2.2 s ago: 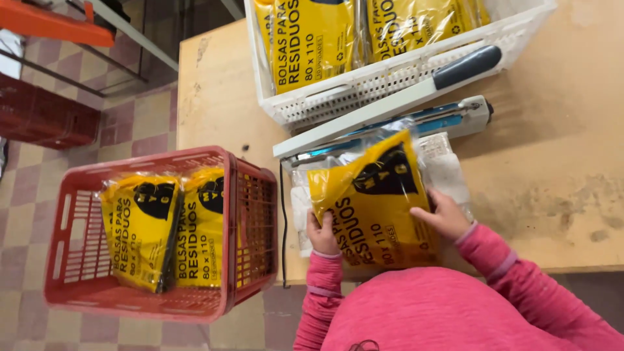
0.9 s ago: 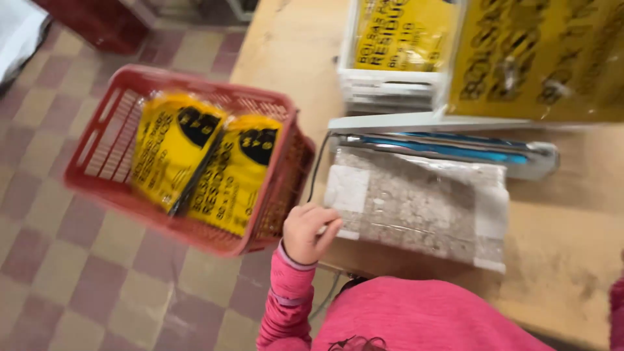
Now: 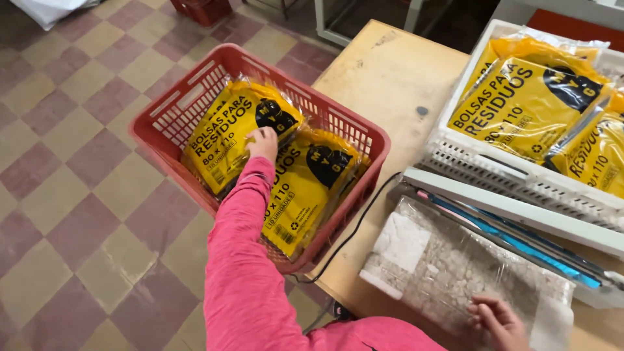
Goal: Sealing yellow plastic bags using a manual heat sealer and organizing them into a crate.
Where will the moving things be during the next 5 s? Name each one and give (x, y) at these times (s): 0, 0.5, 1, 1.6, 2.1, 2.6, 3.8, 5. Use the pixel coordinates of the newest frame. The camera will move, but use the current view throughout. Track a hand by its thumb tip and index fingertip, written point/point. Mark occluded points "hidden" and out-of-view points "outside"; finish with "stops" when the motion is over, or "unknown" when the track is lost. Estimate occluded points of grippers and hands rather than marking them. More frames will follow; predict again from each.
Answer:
yellow bag packet: (307, 193) (307, 193) (306, 183) (519, 227) (504, 308) (471, 292) (474, 299) (466, 282)
left hand: (267, 137)/(265, 127) (292, 139)/(279, 119) (293, 152)/(288, 140) (304, 208)/(293, 199) (435, 245)/(430, 236) (439, 203)/(433, 202) (425, 193)/(416, 192) (424, 201)/(420, 200)
right hand: (481, 306)/(474, 297) (473, 294)/(466, 290) (466, 296)/(459, 293) (445, 288)/(454, 258) (516, 296)/(537, 283) (519, 252)/(522, 252) (535, 246)/(526, 246) (524, 244)/(524, 240)

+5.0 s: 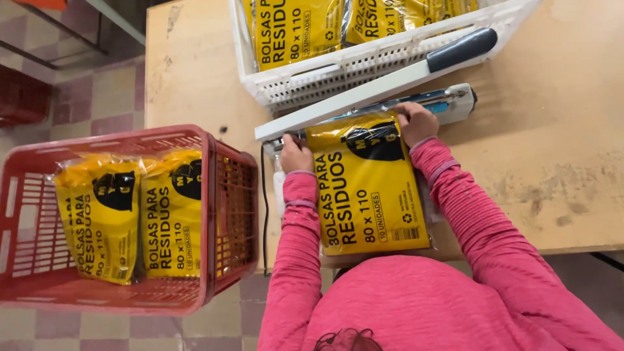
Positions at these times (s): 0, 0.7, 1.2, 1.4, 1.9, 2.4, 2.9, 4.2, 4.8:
heat sealer lever arm: (378, 88) (378, 88) (365, 109) (367, 111) (363, 113) (364, 114) (364, 113) (379, 81) (379, 81)
left hand: (302, 141)/(297, 143) (302, 140)/(296, 143) (300, 141)/(295, 143) (300, 141)/(293, 141) (321, 146)/(301, 138) (320, 145)/(312, 142) (320, 144)/(312, 142) (308, 154)/(298, 152) (295, 157)/(294, 155)
right hand: (396, 112)/(395, 109) (370, 93)/(371, 98) (355, 89)/(371, 94) (352, 94)/(370, 96) (350, 91)/(368, 91) (350, 92)/(369, 96) (349, 91)/(367, 97) (374, 132)/(376, 133) (386, 119)/(382, 119)

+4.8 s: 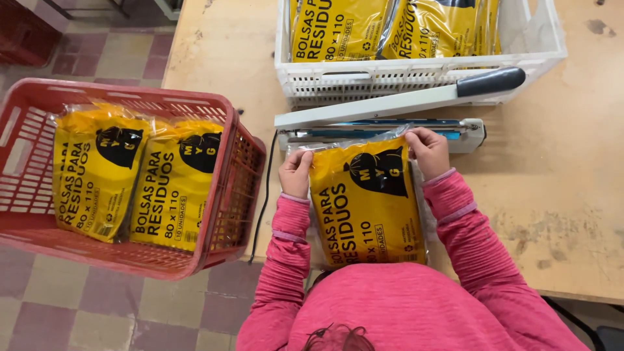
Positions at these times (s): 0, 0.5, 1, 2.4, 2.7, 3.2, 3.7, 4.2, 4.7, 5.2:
yellow bag packet: (366, 203) (366, 205) (366, 204) (421, 13) stops
yellow bag packet: (175, 185) (175, 185) (175, 185) (175, 185) (175, 185) (175, 185) (200, 173) (191, 182) (185, 119) (376, 196)
left hand: (310, 151)/(310, 149) (307, 153)/(305, 155) (305, 152)/(305, 156) (179, 189)/(176, 184) (141, 183)/(132, 170) (140, 165)/(131, 159) (169, 156)/(144, 156) (180, 154)/(172, 144) (177, 216)/(161, 189) (335, 173)/(325, 171)
right hand: (406, 134)/(402, 133) (410, 134)/(408, 133) (409, 134)/(410, 136) (425, 65)/(421, 55) (383, 168)/(372, 158) (381, 207)/(376, 207) (379, 202)/(374, 203) (373, 203)/(368, 204) (346, 204)/(343, 186) (402, 177)/(419, 166)

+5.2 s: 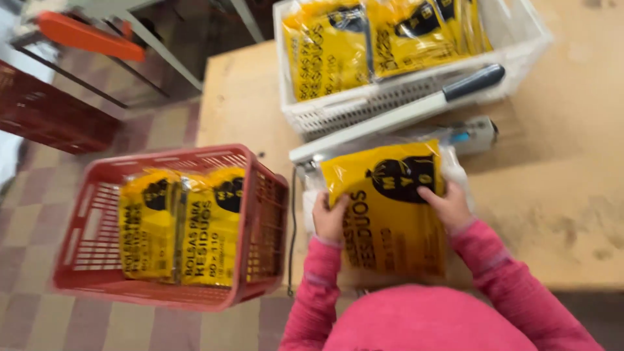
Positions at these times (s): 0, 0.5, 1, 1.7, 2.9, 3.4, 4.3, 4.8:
heat sealer lever arm: (400, 115) (400, 115) (400, 115) (400, 115) (400, 133) (393, 148) stops
left hand: (348, 195)/(339, 195) (338, 165)/(336, 167) (338, 165)/(333, 168) (334, 175)/(330, 174) (335, 178)/(330, 170) (333, 172)/(326, 171) (355, 185)/(337, 183) (360, 188)/(340, 187)
right hand: (414, 188)/(430, 175) (431, 145)/(433, 145) (426, 136)/(426, 133) (426, 156)/(434, 155) (381, 118)/(395, 122) (385, 131)/(397, 135) (376, 136)/(394, 136) (375, 136)/(394, 136)

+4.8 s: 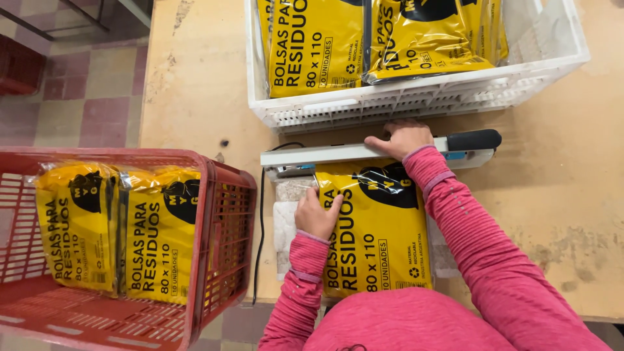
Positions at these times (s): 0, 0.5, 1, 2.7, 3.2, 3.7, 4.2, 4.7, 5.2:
yellow bag packet: (373, 229) (373, 229) (372, 215) hidden (323, 44) stops
yellow bag packet: (163, 234) (163, 234) (163, 234) (163, 234) (163, 234) (171, 243) hidden (387, 263) (393, 244)
heat sealer lever arm: (382, 150) (382, 147) (393, 123) stops
left hand: (343, 197)/(320, 192) (346, 197)/(321, 193) (336, 202)/(324, 200) (149, 233)/(141, 223) (161, 211)/(133, 209) (148, 206)/(129, 195) outside (302, 222)/(295, 217) (321, 167)/(315, 172)
right hand: (367, 141)/(387, 138) (366, 140)/(387, 139) (370, 123)/(372, 123) unknown

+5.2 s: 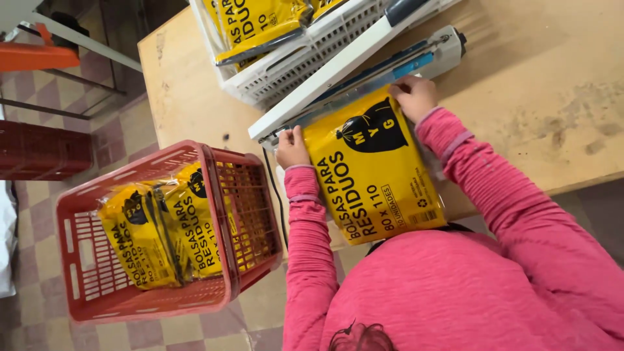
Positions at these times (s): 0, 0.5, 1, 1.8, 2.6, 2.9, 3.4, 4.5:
heat sealer lever arm: (346, 61) (346, 61) (346, 61) (349, 68) (350, 87) (349, 90) (347, 89) (344, 73)
left hand: (299, 127)/(297, 133) (296, 142)/(291, 142) (296, 138)/(296, 134) (292, 138)/(285, 138) (319, 151)/(299, 155) (325, 152)/(307, 163) (327, 152)/(309, 164) (327, 149)/(308, 158)
right hand: (385, 90)/(389, 86) (386, 85)/(393, 83) (377, 78)/(375, 82) (316, 67)/(347, 64) (335, 82)/(353, 75) (335, 82)/(351, 74) (335, 80)/(351, 73) (322, 61)/(326, 55)

